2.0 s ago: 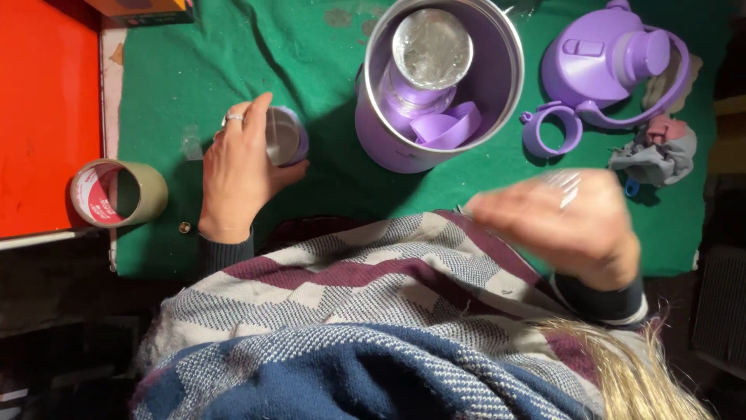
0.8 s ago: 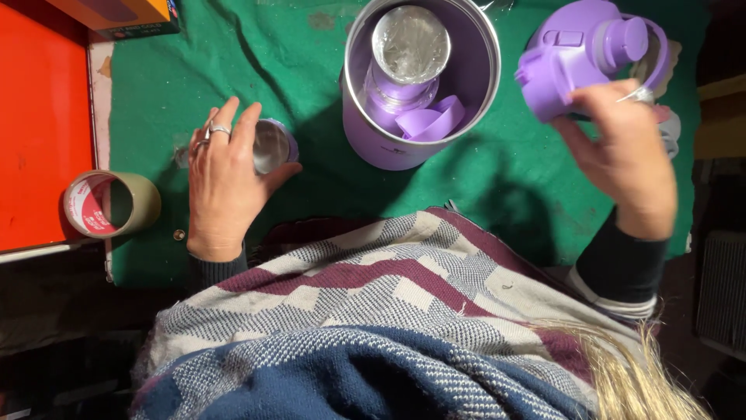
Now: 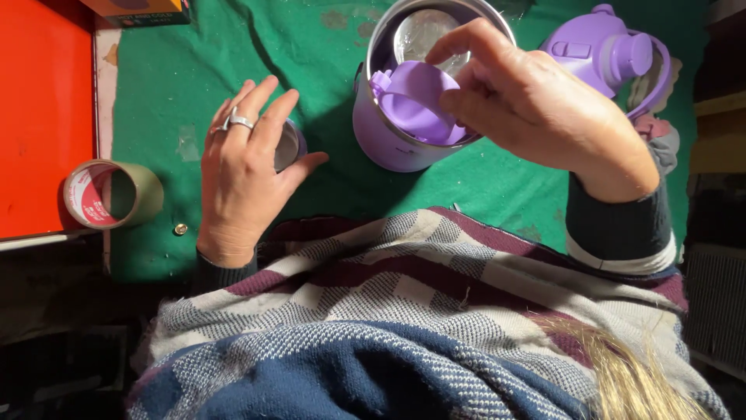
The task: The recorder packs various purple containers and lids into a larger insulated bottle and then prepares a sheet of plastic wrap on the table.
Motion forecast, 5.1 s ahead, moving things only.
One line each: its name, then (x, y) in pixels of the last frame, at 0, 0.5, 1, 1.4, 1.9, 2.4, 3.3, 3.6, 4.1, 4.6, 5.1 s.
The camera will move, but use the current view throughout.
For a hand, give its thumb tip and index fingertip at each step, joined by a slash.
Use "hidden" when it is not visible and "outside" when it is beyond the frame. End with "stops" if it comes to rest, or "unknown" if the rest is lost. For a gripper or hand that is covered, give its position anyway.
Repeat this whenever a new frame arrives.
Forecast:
large purple lid with carry handle: (606, 56) (606, 56) (606, 56) (613, 60) (692, 28) (499, 35) (434, 30) (454, 30) (462, 33) (444, 36) (439, 40)
large purple insulated jug: (420, 91) (420, 91) (420, 91) (452, 79) (441, 72) (416, 111) (416, 127) (420, 127) (431, 129) (420, 141) (414, 147)
left hand: (317, 160)/(291, 96) (396, 188)/(390, 106) (413, 180)/(415, 100) (405, 142)/(396, 94) (424, 140)/(413, 110) (417, 137)/(371, 56) (394, 121)/(365, 93) (402, 114)/(369, 89) (409, 120)/(389, 112) (423, 121)/(399, 22) (436, 124)/(398, 30)
right hand: (445, 101)/(438, 62) (426, 119)/(415, 97) (613, 64)/(681, 10) (619, 73)/(661, 29) (703, 64)/outside (497, 48)/outside (438, 35)/outside (440, 94)/outside (498, 120)/(528, 88) outside (417, 79)/outside

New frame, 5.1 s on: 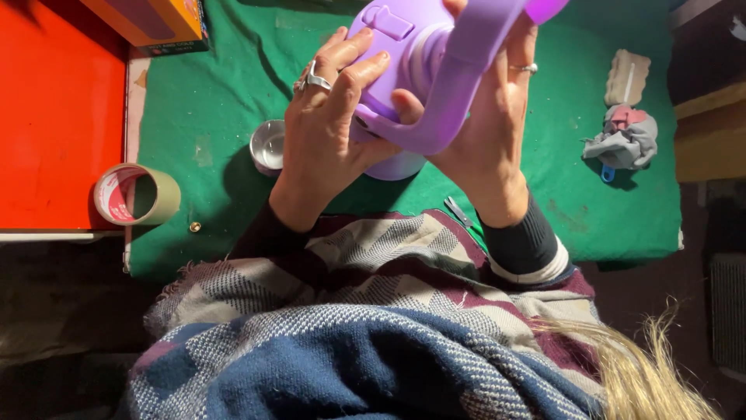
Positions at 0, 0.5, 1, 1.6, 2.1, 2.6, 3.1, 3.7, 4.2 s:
large purple lid with carry handle: (410, 58) (406, 62) (411, 77) (440, 81) (437, 76) (432, 74) (429, 73) (425, 73) (412, 68)
left hand: (419, 137)/(382, 54) (411, 138)/(376, 57) (397, 164)/(343, 38) (379, 153)/(338, 64) (380, 159)/(334, 124) (382, 158)/(332, 129) (387, 158)/(343, 133) stops
right hand: (400, 96)/(457, 9) (380, 123)/(401, 74) (434, 139)/(417, 104) (550, 95)/(498, 101) (559, 55)/(529, 90) (523, 108)/(503, 89) (430, 169)/(455, 91) (443, 110)/(425, 61) (428, 55)/(455, 41)

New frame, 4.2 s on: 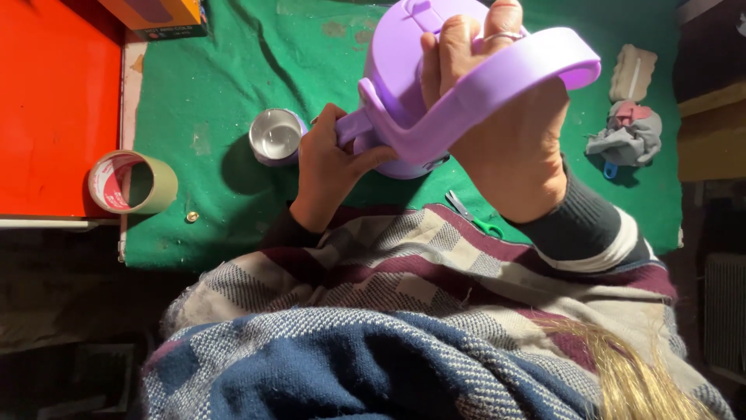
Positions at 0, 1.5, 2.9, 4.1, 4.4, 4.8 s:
large purple lid with carry handle: (429, 64) (443, 73) (422, 81) (417, 87) (410, 95) (396, 103)
large purple insulated jug: (402, 152) (407, 150) (401, 159) (401, 157) (396, 168) (393, 174)
left hand: (398, 153)/(349, 134) (396, 174)/(397, 165) (402, 190)/(400, 191) (468, 225)/(432, 225) (470, 217)/(434, 217) (471, 213)/(444, 224)
right hand: (445, 50)/(474, 36) (460, 134)/(456, 115) (398, 112)/(384, 55) (391, 114)/(387, 55) (390, 130)/(383, 84) (367, 133)/(374, 87)

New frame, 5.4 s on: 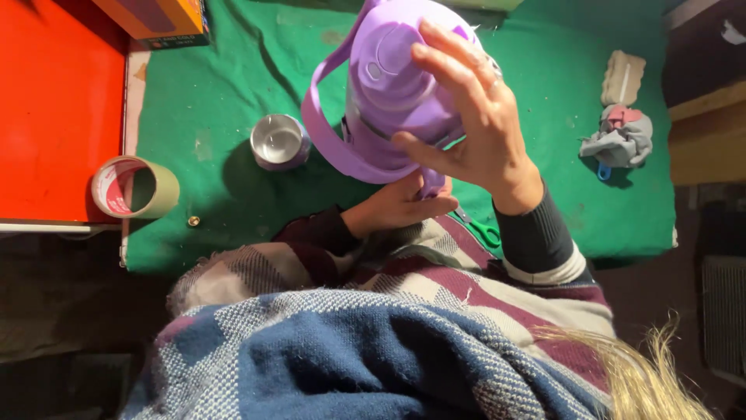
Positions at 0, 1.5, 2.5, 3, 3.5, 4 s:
small purple steel-lined cup: (280, 142) (324, 194) (435, 164) (387, 146) (388, 153) (394, 157)
large purple lid with carry handle: (402, 72) (345, 45) stops
large purple insulated jug: (387, 146) (339, 84) stops
green-handled scissors: (480, 230) hidden (468, 194) (468, 203) (473, 187) (459, 192)
left hand: (451, 205)/(437, 200) (351, 222)/(320, 159) (422, 203)/(436, 137) (389, 186)/(378, 109) (390, 192)/(388, 125) (394, 199)/(397, 133)
right hand: (393, 146)/(421, 59) (402, 216)/(406, 214) (473, 208)/(466, 178) (483, 217)/(471, 193) (484, 196)/(479, 182) (456, 189)/(454, 173)

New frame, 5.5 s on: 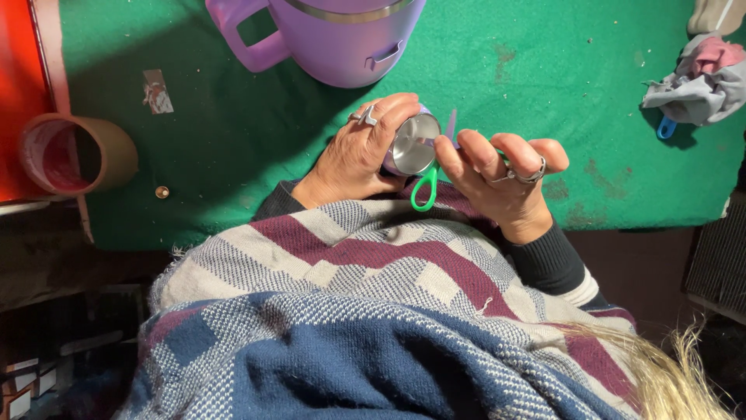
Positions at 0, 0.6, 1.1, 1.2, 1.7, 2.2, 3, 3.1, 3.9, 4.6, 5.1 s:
small purple steel-lined cup: (413, 141) (413, 141) (413, 139) (412, 137) (404, 127) stops
green-handled scissors: (436, 169) (451, 155) (444, 161) (440, 156) (451, 137) (443, 145) (433, 159) (429, 160) (418, 170) stops
left hand: (412, 182)/(417, 105) (406, 181)/(418, 105) (413, 181)/(415, 103) (411, 176)/(412, 102) (404, 150)/(401, 105) (408, 148)/(401, 103) (402, 160)/(403, 102) (403, 159)/(404, 101) (409, 161)/(402, 100) (402, 163)/(403, 97) (404, 165)/(405, 99)
right hand: (464, 141)/(439, 145) (483, 144)/(456, 139) (474, 154)/(446, 143) (466, 151)/(452, 143) (446, 153)/(448, 153) (440, 161)/(445, 156) (436, 174)/(442, 168) (435, 175)/(441, 167) (433, 175)/(435, 161) (444, 175)/(438, 163) (444, 173)/(435, 157)

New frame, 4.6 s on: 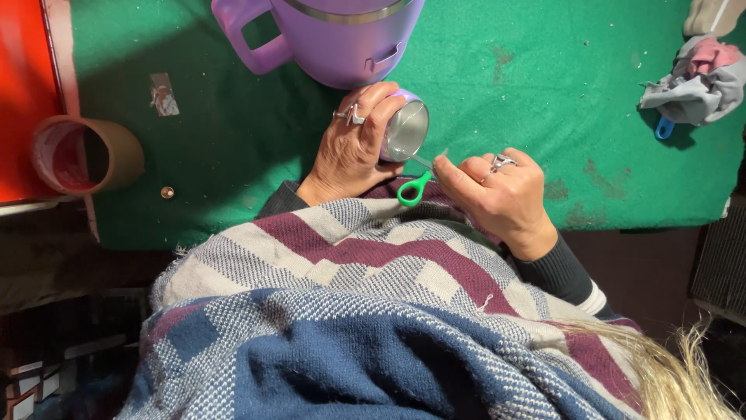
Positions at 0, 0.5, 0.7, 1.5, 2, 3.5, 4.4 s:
green-handled scissors: (422, 178) (418, 176) (423, 177) (421, 174) (424, 171) (431, 166) (449, 157)
right hand: (443, 175)/(437, 163) (443, 173)/(434, 158) (446, 172)/(439, 160) (448, 160)/(429, 148) (452, 156)/(431, 145) (443, 146)/(436, 149) (470, 144)/(454, 136)

